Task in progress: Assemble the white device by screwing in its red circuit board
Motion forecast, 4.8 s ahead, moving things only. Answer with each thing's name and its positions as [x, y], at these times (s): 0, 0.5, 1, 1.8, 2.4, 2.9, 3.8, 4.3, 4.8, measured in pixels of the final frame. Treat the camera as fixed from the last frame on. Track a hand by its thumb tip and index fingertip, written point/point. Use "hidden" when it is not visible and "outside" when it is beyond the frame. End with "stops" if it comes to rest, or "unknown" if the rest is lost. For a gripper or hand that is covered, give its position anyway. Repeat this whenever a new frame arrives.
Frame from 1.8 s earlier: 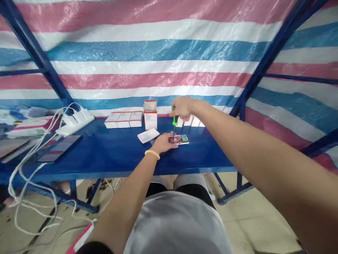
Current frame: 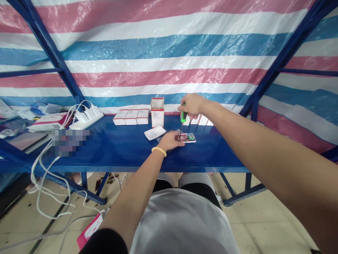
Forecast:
green and black screwdriver: [183, 119] [180, 119] [183, 117] [187, 116] [202, 113] [209, 126] [217, 133] stops
left hand: [185, 144]/[181, 133] [185, 144]/[181, 135] [185, 145]/[181, 132] [180, 135]/[179, 139] [177, 131]/[178, 134] [181, 134]/[177, 138] [182, 136]/[178, 137] [187, 148]/[182, 134] [181, 144]/[180, 131]
right hand: [175, 111]/[181, 112] [175, 115]/[172, 106] [182, 117]/[179, 108] [191, 114]/[185, 107] [205, 112]/[209, 105] [212, 128]/[215, 124] [179, 133]/[181, 136] [190, 126]/[192, 130] [193, 124]/[191, 131]

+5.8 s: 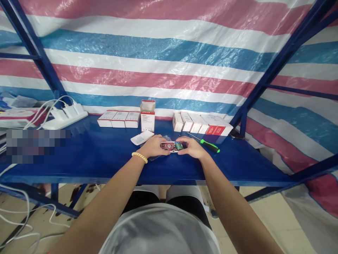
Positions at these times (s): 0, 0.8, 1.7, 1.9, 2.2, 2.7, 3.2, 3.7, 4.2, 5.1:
red circuit board: [168, 146] [170, 146] [170, 144] [171, 144] [171, 144] [175, 145] [175, 143] [173, 138] [174, 143] [173, 142]
small green board with blue battery: [180, 146] [183, 142] [187, 139] [185, 141] [183, 145] [185, 140] [186, 140] [186, 138] [189, 138] [189, 141]
left hand: [170, 153]/[169, 144] [170, 153]/[170, 145] [173, 152]/[171, 145] [172, 151]/[172, 141] [172, 152]/[172, 141] [172, 155]/[172, 142] [172, 140]/[171, 145] [169, 137]/[170, 138] [165, 142]/[169, 148] [170, 142]/[169, 140]
right hand: [177, 153]/[175, 142] [181, 137]/[183, 134] [187, 132]/[186, 132] [184, 134]/[183, 134] [178, 138]/[179, 137] [179, 142]/[180, 137] [179, 140]/[182, 136] [178, 141]/[183, 135] [180, 141]/[185, 135] [181, 141]/[185, 135]

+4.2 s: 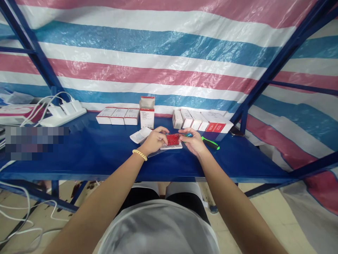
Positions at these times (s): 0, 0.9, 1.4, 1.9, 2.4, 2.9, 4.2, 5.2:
red circuit board: [173, 140] [172, 139] [173, 135] [170, 134] [170, 133] [175, 136] [166, 129] [166, 127]
small green board with blue battery: [189, 135] [189, 138] [186, 143] [183, 139] [183, 139] [188, 143] [184, 130] [181, 133]
left hand: [164, 139]/[168, 145] [170, 140]/[169, 137] [169, 134]/[165, 133] [166, 131]/[165, 127] [165, 132]/[162, 123] [171, 137]/[168, 129] [165, 131]/[158, 127] [164, 129]/[158, 126]
right hand: [179, 138]/[184, 132] [181, 138]/[185, 133] [183, 140]/[181, 134] [182, 141]/[180, 131] [182, 143]/[179, 132] [179, 137]/[180, 134] [181, 129]/[181, 129] [181, 137]/[179, 126]

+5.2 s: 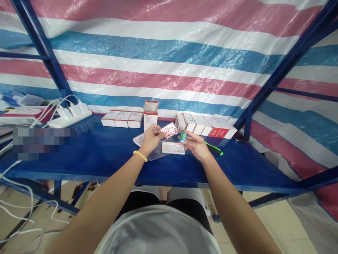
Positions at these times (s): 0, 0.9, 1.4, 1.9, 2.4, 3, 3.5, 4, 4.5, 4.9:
red circuit board: [168, 131] [175, 139] [176, 142] [182, 138] [179, 140] [179, 141] [176, 142] [174, 145] [172, 146] [172, 147]
small green board with blue battery: [183, 137] [189, 139] [189, 141] [195, 139] [194, 139] [193, 140] [191, 139] [187, 141] [185, 143] [185, 140]
left hand: [167, 133]/[161, 130] [173, 140]/[167, 134] [173, 142]/[170, 137] [171, 146]/[170, 138] [171, 158]/[173, 136] [173, 151]/[170, 126] [173, 150]/[172, 132] [172, 153]/[174, 137] [174, 153]/[175, 143] [175, 154]/[174, 148]
right hand: [183, 141]/[182, 130] [186, 136]/[187, 137] [181, 145]/[187, 140] [186, 137]/[191, 135] [183, 140]/[187, 136] [184, 140]/[187, 136] [181, 140]/[185, 138] [178, 143]/[180, 140] [176, 145]/[178, 141] [182, 142]/[181, 138]

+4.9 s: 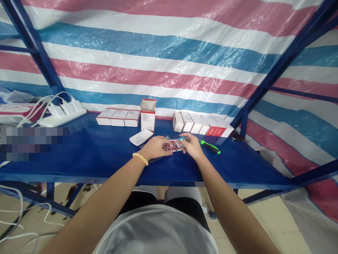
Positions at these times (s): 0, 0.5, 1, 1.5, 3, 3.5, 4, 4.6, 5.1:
small green board with blue battery: [183, 139] [181, 139] [179, 141] [179, 142] [178, 144] stops
left hand: [172, 153]/[172, 147] [173, 153]/[171, 142] [171, 153]/[172, 141] [172, 148]/[174, 147] [168, 147]/[175, 147] [173, 147]/[173, 151] [173, 148]/[172, 151] stops
right hand: [180, 141]/[179, 137] [178, 142]/[178, 137] [176, 144]/[177, 139] [175, 144]/[177, 140] [174, 147]/[175, 142] stops

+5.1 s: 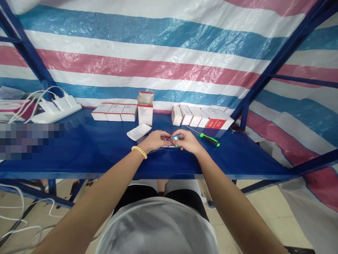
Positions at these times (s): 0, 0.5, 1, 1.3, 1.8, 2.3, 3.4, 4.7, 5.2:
left hand: [172, 144]/[172, 138] [166, 135]/[169, 136] [167, 140]/[167, 140] [167, 139]/[167, 142] [167, 139]/[167, 142] [166, 144]/[166, 133] [167, 140]/[167, 136] [166, 138]/[168, 142] [167, 139]/[168, 143]

